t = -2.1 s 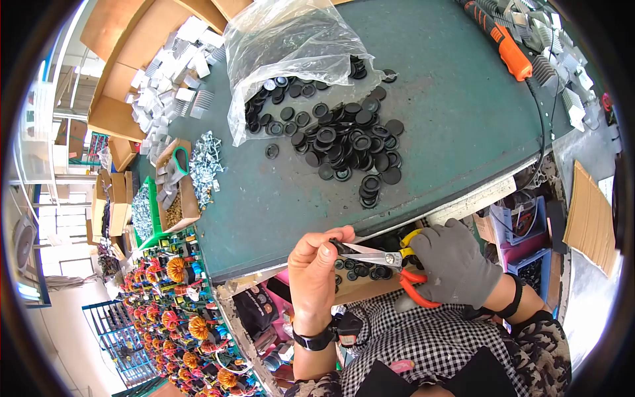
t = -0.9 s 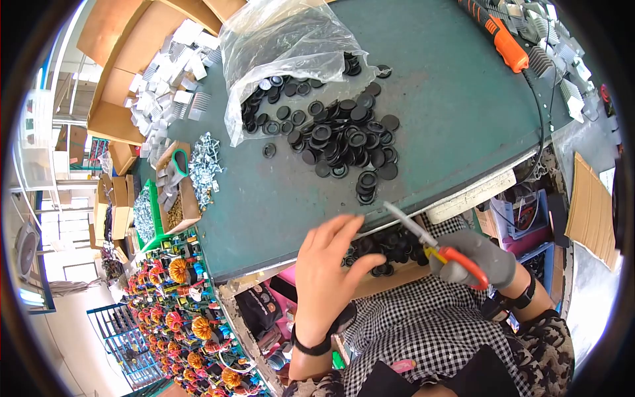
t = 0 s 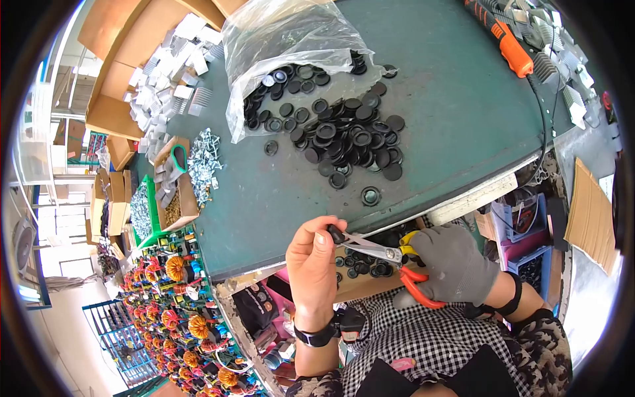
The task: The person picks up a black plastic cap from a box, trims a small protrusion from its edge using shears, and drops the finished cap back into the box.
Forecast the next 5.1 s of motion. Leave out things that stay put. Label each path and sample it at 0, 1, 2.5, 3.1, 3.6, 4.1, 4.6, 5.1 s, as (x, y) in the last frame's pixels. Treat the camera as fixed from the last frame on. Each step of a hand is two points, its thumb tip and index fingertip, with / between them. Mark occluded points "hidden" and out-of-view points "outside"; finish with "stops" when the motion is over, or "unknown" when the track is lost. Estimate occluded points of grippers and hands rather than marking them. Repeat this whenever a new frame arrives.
shears with orange and yellow handles: (394, 256) (397, 261) (389, 253) (417, 240) (432, 231) (421, 240) (392, 253) (393, 252)
black plastic cap: (335, 234) (351, 240) hidden hidden hidden hidden hidden hidden
black plastic cap: (370, 196) (370, 196) (332, 234) (343, 237) hidden hidden hidden hidden
black plastic cap: (337, 181) (337, 181) (337, 181) (337, 181) (337, 181) (330, 190) (335, 234) (340, 237)
left hand: (321, 235)/(331, 219) (336, 236)/(350, 227) (316, 234)/(329, 232) (345, 246)/(339, 233) (344, 220)/(328, 204) (337, 194)/(326, 178) (324, 235)/(333, 216) (328, 237)/(337, 224)
right hand: (404, 294)/(420, 250) (404, 296)/(414, 269) (401, 283)/(422, 253) (423, 275)/(428, 267) (433, 270)/(441, 262) (424, 289)/(431, 260) (399, 298)/(420, 251) (400, 288)/(423, 246)

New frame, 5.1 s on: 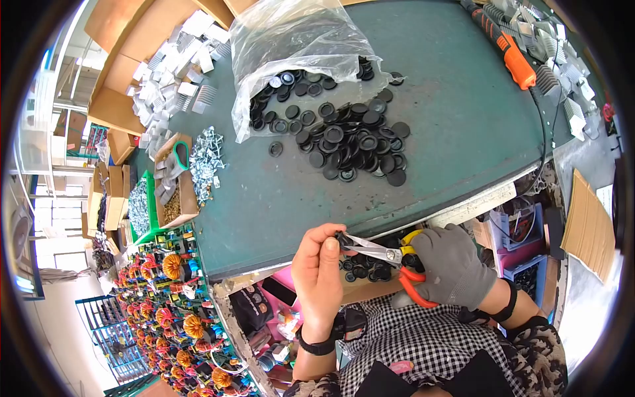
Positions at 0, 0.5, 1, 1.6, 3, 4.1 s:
shears with orange and yellow handles: (394, 256) (398, 255) (399, 260) (421, 239) (393, 262) (415, 254)
black plastic cap: (343, 240) (347, 240) (357, 243) hidden hidden hidden
left hand: (333, 239)/(341, 227) (337, 238)/(345, 227) (347, 240)/(356, 229) (349, 264)/(346, 242) (332, 247)/(339, 241) (317, 166)/(312, 152)
right hand: (400, 292)/(423, 251) (406, 285)/(427, 252) (413, 289)/(422, 256) (429, 281)/(428, 270) (406, 292)/(425, 256) (416, 296)/(425, 274)

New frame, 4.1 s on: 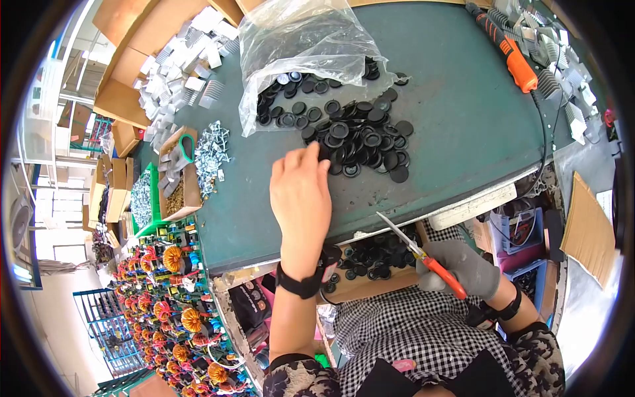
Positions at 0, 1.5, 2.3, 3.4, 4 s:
shears with orange and yellow handles: (417, 250) (394, 261) (422, 247) (388, 260) (393, 270)
black plastic cap: (323, 152) (344, 243) hidden hidden hidden
black plastic cap: hidden (349, 191) (349, 191) (338, 245) (350, 249)
left hand: (323, 161)/(318, 147) (330, 241)/(344, 232) (349, 252)/(347, 221) (323, 243)/(329, 245) (334, 247)/(345, 246)
right hand: (417, 292)/(426, 270) (402, 290)/(425, 259) (423, 285)/(430, 265) (397, 294)/(418, 257) (403, 311)/(415, 273)

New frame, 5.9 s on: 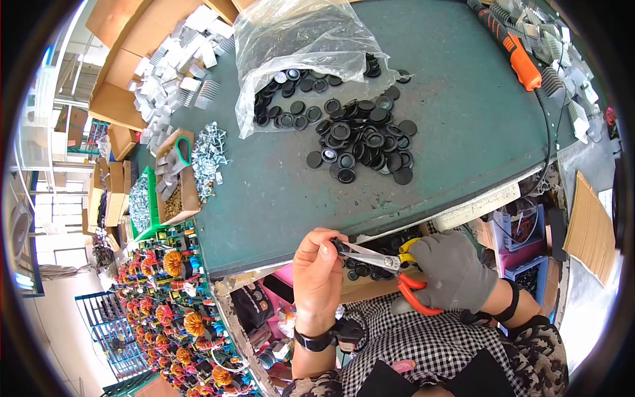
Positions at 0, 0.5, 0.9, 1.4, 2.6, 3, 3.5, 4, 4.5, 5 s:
shears with orange and yellow handles: (393, 263) (398, 264) (398, 275) (424, 253) (396, 262) (398, 266) (413, 268) (431, 250) (420, 250) (397, 256)
black plastic cap: (337, 246) (347, 248) (356, 252) hidden hidden hidden hidden hidden hidden hidden
black plastic cap: (315, 159) (315, 159) (315, 159) (315, 160) (346, 250) (351, 249) hidden hidden hidden hidden
black plastic cap: (346, 176) (346, 176) (346, 176) (346, 176) (346, 176) (346, 176) (346, 176) (345, 167) (335, 206) (341, 239)
left hand: (325, 249)/(334, 235) (330, 246)/(342, 238) (343, 250)/(350, 243) (315, 168)/(312, 155) (331, 251)/(337, 245) (336, 249)/(347, 245) (357, 260)/(346, 248) (351, 179)/(343, 164) (339, 213)/(332, 195) (328, 242)/(339, 232)
right hand: (402, 302)/(421, 257) (405, 297)/(426, 261) (411, 306)/(407, 291) (436, 288)/(439, 282) (408, 294)/(421, 253) (406, 297)/(423, 254) (421, 305)/(421, 285) (433, 286)/(439, 272) (421, 298)/(435, 266) (407, 286)/(424, 251)

